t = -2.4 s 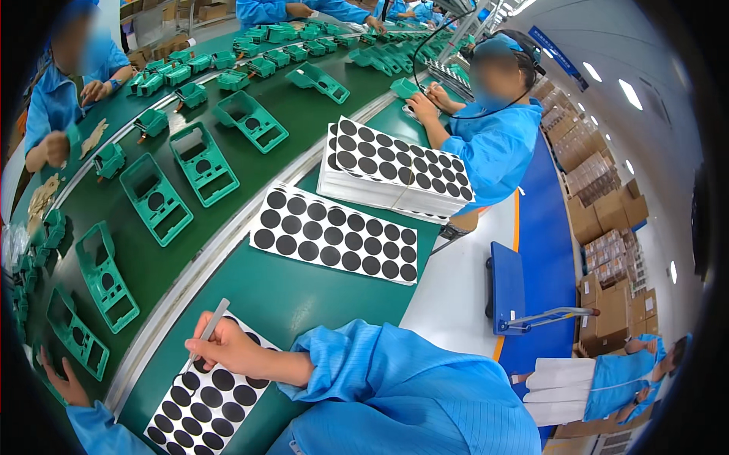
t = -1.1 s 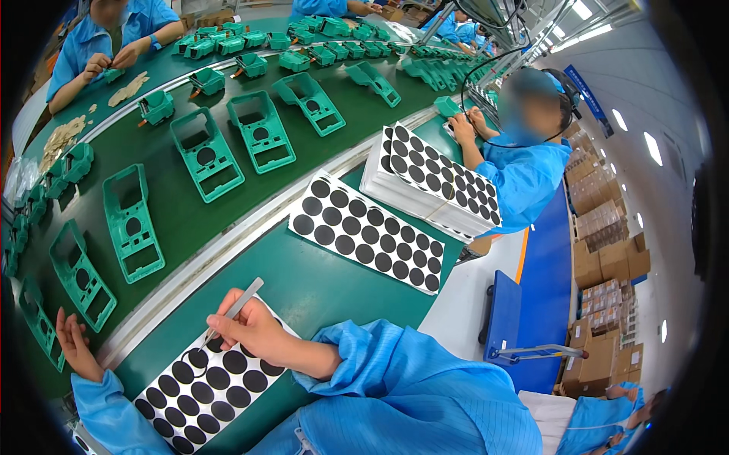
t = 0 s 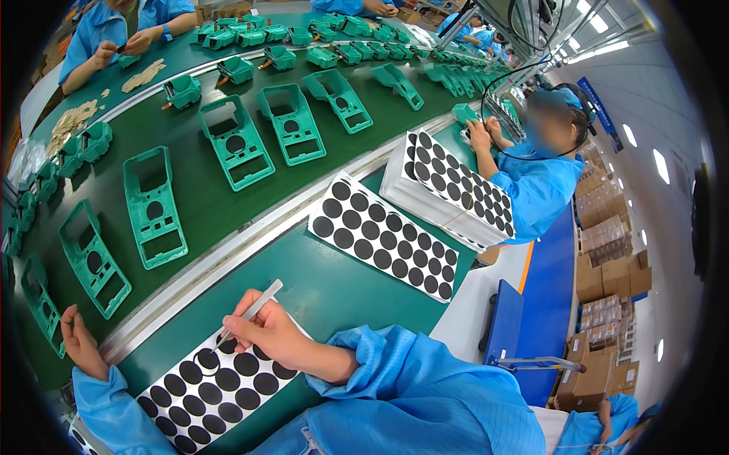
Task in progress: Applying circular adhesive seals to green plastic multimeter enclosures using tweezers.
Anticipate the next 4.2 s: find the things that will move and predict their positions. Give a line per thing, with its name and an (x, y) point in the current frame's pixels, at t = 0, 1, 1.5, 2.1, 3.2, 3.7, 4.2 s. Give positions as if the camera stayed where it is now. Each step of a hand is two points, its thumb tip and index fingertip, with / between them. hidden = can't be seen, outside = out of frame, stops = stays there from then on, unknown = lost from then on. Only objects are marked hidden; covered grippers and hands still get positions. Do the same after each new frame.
metal tweezers: (249, 312) (244, 316) (240, 317) (236, 318) (254, 309) (259, 307) (260, 305)
black adhesive ring seal: (207, 359) (201, 362) (199, 362) (196, 361) (224, 347) stops

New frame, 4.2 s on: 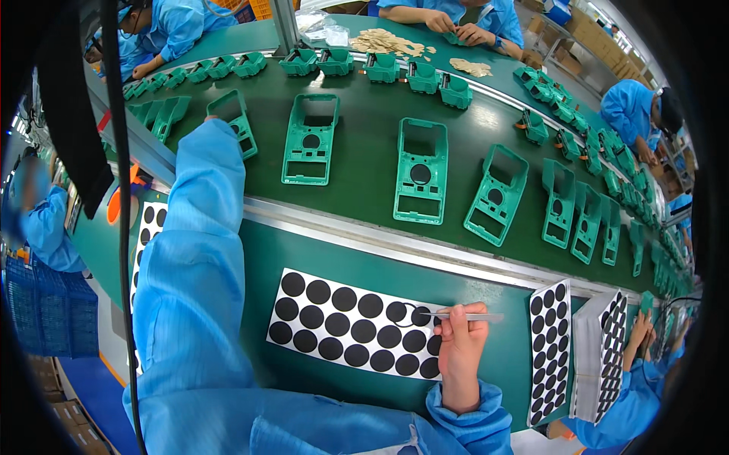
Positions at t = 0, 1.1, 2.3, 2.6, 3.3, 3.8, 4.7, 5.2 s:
metal tweezers: (461, 316) (466, 318) (441, 321) (439, 322) (436, 322) (431, 324) (416, 337) (398, 341)
green plastic multimeter enclosure: (232, 124) (389, 295) (403, 297) stops
black adhesive ring seal: (402, 314) (400, 305) (383, 304) (381, 304) (377, 302) stops
left hand: (209, 116)/(202, 116) (360, 307)/(374, 270) (365, 335)/(379, 282) (364, 335)/(378, 284) unknown
right hand: (457, 307)/(462, 312) (462, 305)/(465, 311) (436, 311)/(448, 313) (434, 311)/(446, 313) (424, 311)/(439, 312) (413, 309)/(427, 313) (391, 317)/(408, 317) (381, 321)/(393, 318)

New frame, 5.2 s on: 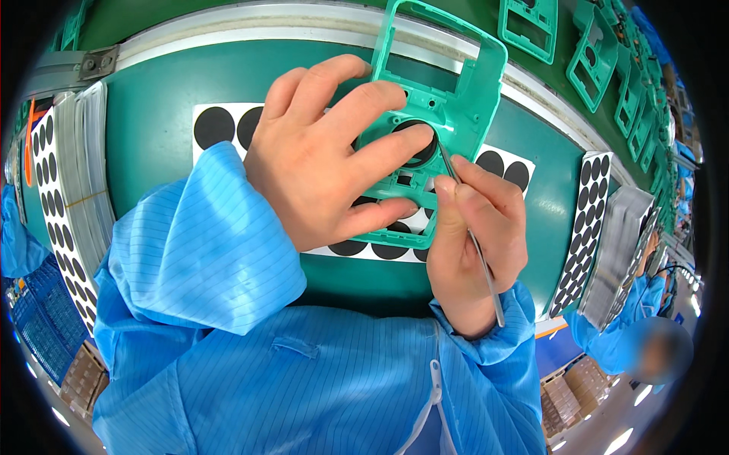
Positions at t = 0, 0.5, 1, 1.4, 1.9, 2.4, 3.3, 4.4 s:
metal tweezers: (470, 227) (508, 187) (540, 183) (551, 177) (519, 176) (497, 199) (505, 180) (501, 168)
green plastic multimeter enclosure: (424, 129) (423, 126) (422, 132) (373, 16) outside outside stops
black adhesive ring seal: (413, 143) (411, 141) (413, 149) outside outside hidden hidden hidden
left hand: (375, 203)/(422, 135) (385, 204)/(418, 134) (380, 207)/(421, 155) (296, 66)/(377, 4) outside (359, 234)/(400, 208) (424, 208)/(452, 204) (422, 215)/(452, 209)
right hand: (430, 185)/(464, 185) (459, 171)/(476, 169) (505, 161)/(524, 166) (551, 161)/(550, 164) (499, 155)/(508, 157) (463, 188)/(477, 186) (479, 196)/(494, 197) (469, 179)/(485, 186)

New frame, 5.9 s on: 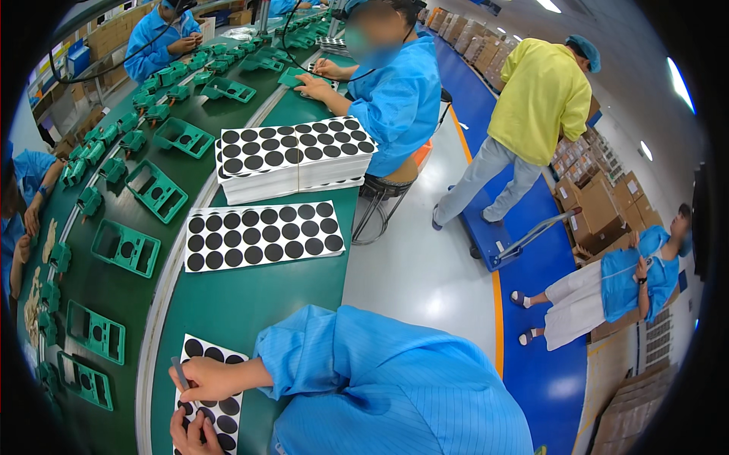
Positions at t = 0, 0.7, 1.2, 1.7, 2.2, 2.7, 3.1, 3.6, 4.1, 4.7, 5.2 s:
metal tweezers: (182, 379) (185, 386) (186, 392) (191, 370) (193, 366) (194, 365) (198, 370) (202, 378) (188, 340) (187, 350) (182, 350)
black adhesive ring seal: hidden hidden hidden hidden (207, 405) (207, 405) (207, 405) (206, 404) (203, 385) (201, 390) (184, 395)
right hand: (187, 400)/(193, 390) (190, 407)/(197, 397) (192, 414)/(198, 402) (187, 387)/(191, 380) (191, 383)/(193, 375) (191, 383)/(194, 376) (194, 388)/(197, 383) (203, 396)/(203, 392) (179, 343)/(184, 330) (181, 353)/(186, 349) (174, 367)/(181, 365)

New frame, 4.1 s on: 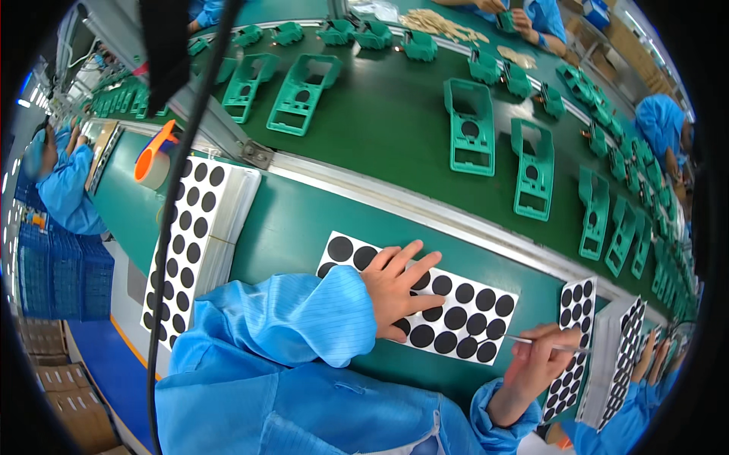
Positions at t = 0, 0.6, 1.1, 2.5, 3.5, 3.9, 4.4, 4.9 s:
metal tweezers: (544, 344) (495, 294) (491, 284) (525, 299) (492, 306) stops
green plastic multimeter enclosure: (246, 86) (246, 86) hidden (445, 240) (441, 270) stops
black adhesive ring seal: (481, 338) (440, 297) (435, 274) (489, 290) (437, 277) stops
left hand: (403, 334)/(441, 297) (313, 113)/(289, 71) (409, 77)/(395, 51) (411, 225)/(442, 196) (411, 300)/(437, 253) (410, 300)/(436, 254) (408, 300)/(430, 262) (409, 300)/(430, 270)
right hand: (543, 333)/(551, 336) (493, 288)/(494, 291) (478, 277)/(474, 280) (535, 291)/(531, 300) (479, 292)/(494, 295) (477, 292)/(492, 295) (478, 289)/(487, 295) (471, 287)/(483, 291)

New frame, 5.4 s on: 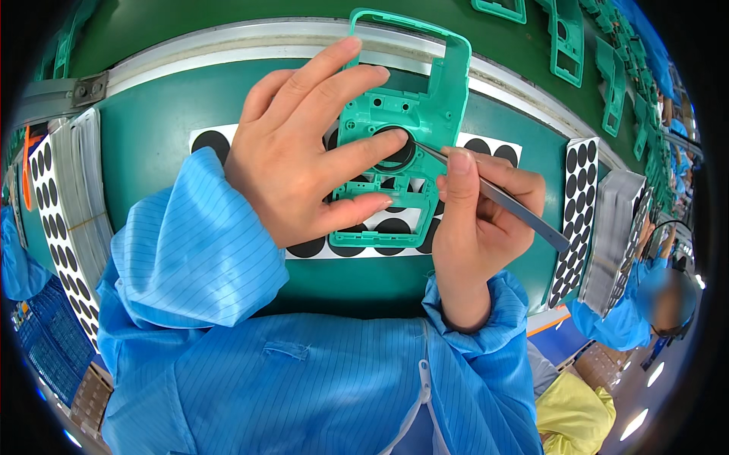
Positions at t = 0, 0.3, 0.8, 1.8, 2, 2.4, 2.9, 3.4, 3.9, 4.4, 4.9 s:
metal tweezers: (494, 195) (494, 197) (512, 192) (511, 158) (508, 158) (506, 170) (528, 175) (523, 166) (513, 161) (504, 148) (525, 159)
green plastic multimeter enclosure: (399, 134) (403, 137) (384, 138) (386, 141) (383, 143) (397, 139) (555, 175) hidden outside hidden hidden
left hand: (355, 199)/(390, 140) (363, 197)/(395, 140) (367, 195)/(393, 143) (369, 200)/(397, 144) (366, 199)/(394, 146) (367, 193)/(397, 143) (361, 205)/(409, 155) outside outside (349, 257)/(417, 148) (376, 232)/(447, 154)
right hand: (453, 161)/(474, 165) (447, 160)/(469, 166) (476, 157)/(491, 167) (454, 145)/(471, 152) (451, 145)/(468, 150) (446, 143)/(464, 148) (518, 158)/(522, 163) (521, 148)/(518, 153) (506, 145)/(506, 148) (493, 139)/(488, 145) (522, 148)/(509, 151)

